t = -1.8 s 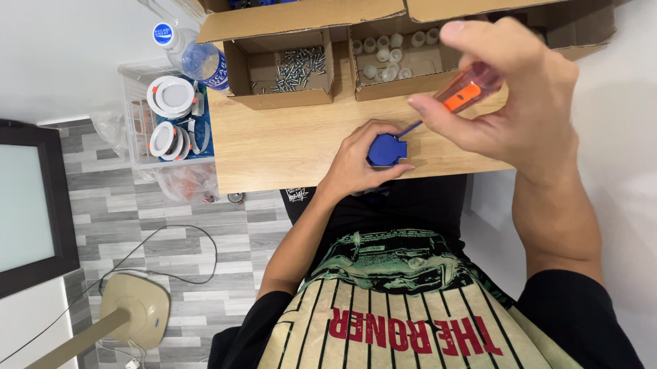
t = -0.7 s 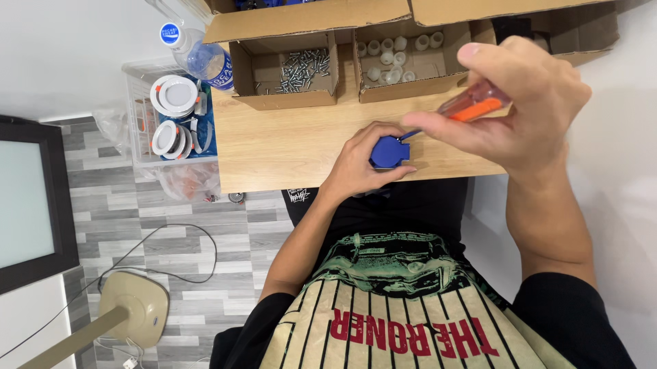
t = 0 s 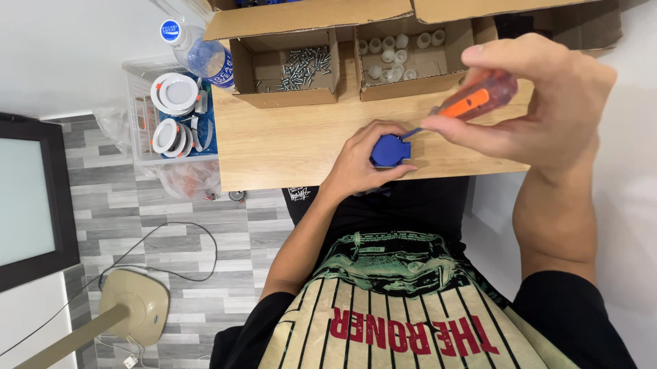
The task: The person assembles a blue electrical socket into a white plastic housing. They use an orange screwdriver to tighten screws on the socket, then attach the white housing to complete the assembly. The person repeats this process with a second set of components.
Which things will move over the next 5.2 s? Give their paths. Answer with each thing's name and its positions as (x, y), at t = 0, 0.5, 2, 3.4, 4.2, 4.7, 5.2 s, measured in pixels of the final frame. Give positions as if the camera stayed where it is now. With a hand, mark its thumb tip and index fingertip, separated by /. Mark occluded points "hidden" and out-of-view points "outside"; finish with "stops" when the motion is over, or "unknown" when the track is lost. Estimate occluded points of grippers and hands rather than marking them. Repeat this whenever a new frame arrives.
orange-handled screwdriver: (462, 105) (463, 114) (452, 117) (448, 121) (439, 117) (435, 115) (438, 128)
right hand: (421, 119)/(467, 60) (473, 124)/(454, 69) (410, 121)/(447, 71) (464, 125)/(430, 89) (437, 127)/(404, 106) (446, 124)/(420, 85) (450, 133)/(435, 111)

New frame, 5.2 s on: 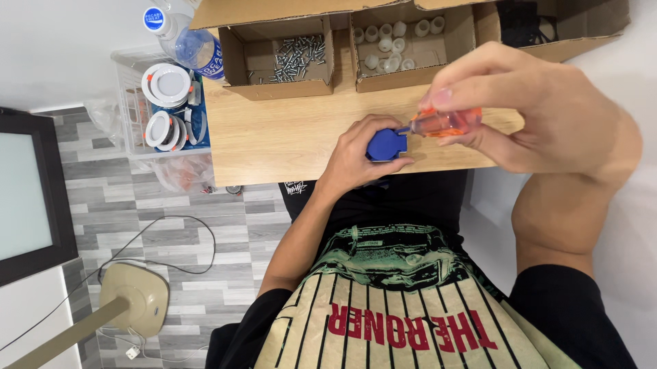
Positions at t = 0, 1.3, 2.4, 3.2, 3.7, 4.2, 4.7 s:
orange-handled screwdriver: (439, 123) (414, 67) (391, 65) (461, 143) (470, 185) (462, 197) (440, 195)
small metal screw: hidden hidden hidden (340, 122) (349, 167) (345, 171) (326, 165)
left hand: (414, 163)/(400, 129) (417, 154)/(392, 126) (416, 155)/(390, 124) (339, 141)/(330, 110) (355, 170)/(355, 155) (336, 170)/(347, 156) (322, 168)/(331, 159)
right hand: (451, 128)/(436, 105) (423, 83)/(431, 53) (411, 77)/(438, 66) (519, 153)/(535, 147) (529, 196)/(544, 187) (521, 212)/(541, 200) (476, 217)/(506, 207)

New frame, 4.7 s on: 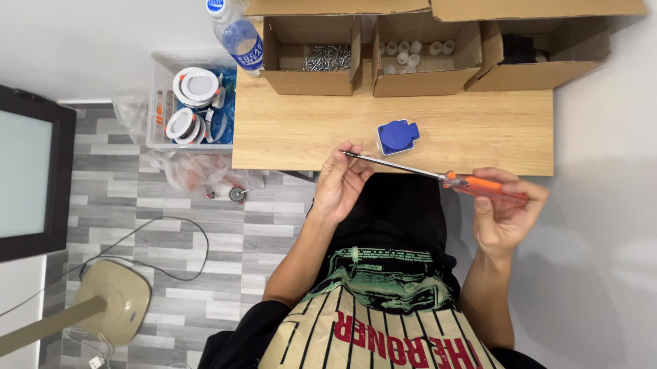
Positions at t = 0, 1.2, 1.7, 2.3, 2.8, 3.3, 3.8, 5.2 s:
orange-handled screwdriver: (450, 179) (532, 103) (501, 76) (492, 74) (486, 74) (492, 88) (487, 102) (476, 92)
small metal screw: (345, 153) (421, 145) (423, 117) (424, 120) (424, 119) (420, 126) (420, 121) hidden
left hand: (341, 155)/(350, 147) (394, 156)/(422, 134) (419, 168)/(416, 121) stops
right hand: (482, 199)/(509, 191) (546, 106)/(602, 36) (487, 85)/(535, 22) (444, 76)/(502, 21) (491, 85)/(495, 20) (448, 92)/(502, 31) (508, 112)/(486, 62) (436, 86)/(474, 54)

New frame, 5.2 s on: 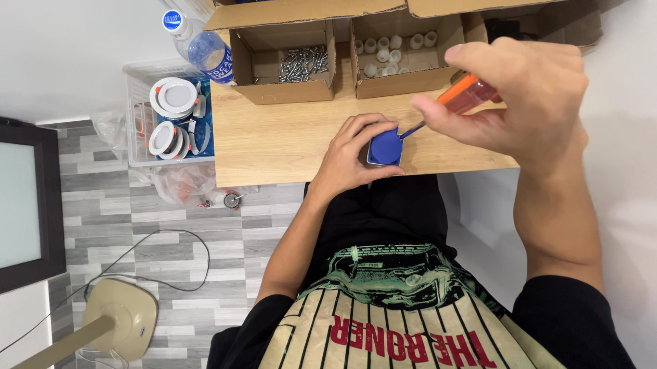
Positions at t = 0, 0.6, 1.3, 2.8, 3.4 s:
orange-handled screwdriver: (457, 99) (461, 91) (453, 116) (442, 103) (447, 102)
right hand: (413, 94)/(452, 58) (422, 100)/(453, 46) (463, 123)/(436, 100) (404, 108)/(436, 58) (426, 128)/(447, 65)

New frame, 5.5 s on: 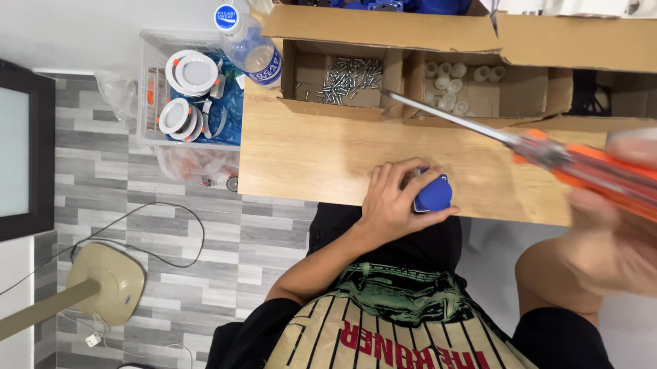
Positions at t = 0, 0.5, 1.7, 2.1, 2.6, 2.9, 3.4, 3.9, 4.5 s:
orange-handled screwdriver: (544, 152) (423, 74) (510, 138) (528, 177) (495, 197) (499, 203) (498, 212) (499, 243) (400, 243)
blue socket with white housing: (432, 193) (427, 176) stops
small metal screw: hidden hidden (395, 97) (389, 138) (376, 173) (377, 181) (378, 196) hidden hidden
left hand: (457, 210)/(439, 169) (444, 194)/(436, 162) (450, 211)/(428, 159) (382, 173)/(364, 144) (381, 179)/(380, 160) (382, 184)/(382, 177) (382, 197)/(380, 193) (391, 233)/(389, 227) (406, 262)/(409, 223)
right hand: (563, 169)/(602, 148) (421, 88)/(450, 87) (527, 147)/(591, 161) (569, 192)/(630, 203) (543, 212)/(588, 215) (548, 215)/(593, 217) (542, 228)/(580, 222) (536, 253)/(558, 235) (391, 258)/(408, 207)

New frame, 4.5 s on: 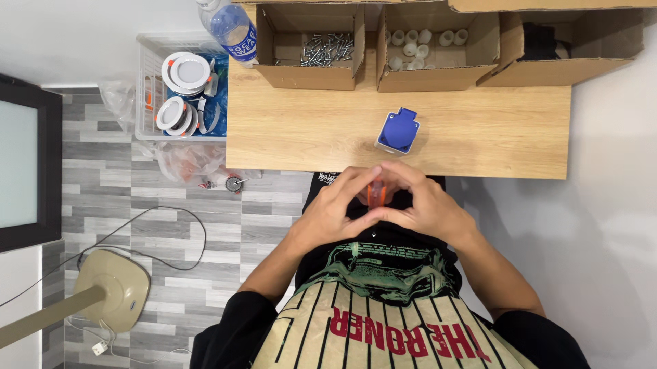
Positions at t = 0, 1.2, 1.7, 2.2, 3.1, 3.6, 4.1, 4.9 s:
orange-handled screwdriver: (377, 194) (354, 99) (375, 107) (373, 119) (383, 104) hidden hidden hidden
blue socket with white housing: (398, 132) (397, 137) (397, 136) (398, 134) (400, 131) (398, 135) (399, 130) (398, 148)
left hand: (383, 210)/(380, 168) (379, 118)/(351, 50) (376, 123)/(403, 53) (387, 93)/(343, 91) (413, 149)/(390, 69) (377, 98)/(383, 111) (413, 144)/(405, 93) (348, 120)/(396, 138)
right hand: (372, 214)/(383, 159) (388, 162)/(396, 110) (387, 161)/(396, 109) (389, 160)/(396, 107) (388, 157)/(396, 106) (389, 158)/(399, 110) (390, 157)/(398, 110) (389, 154)/(399, 121)

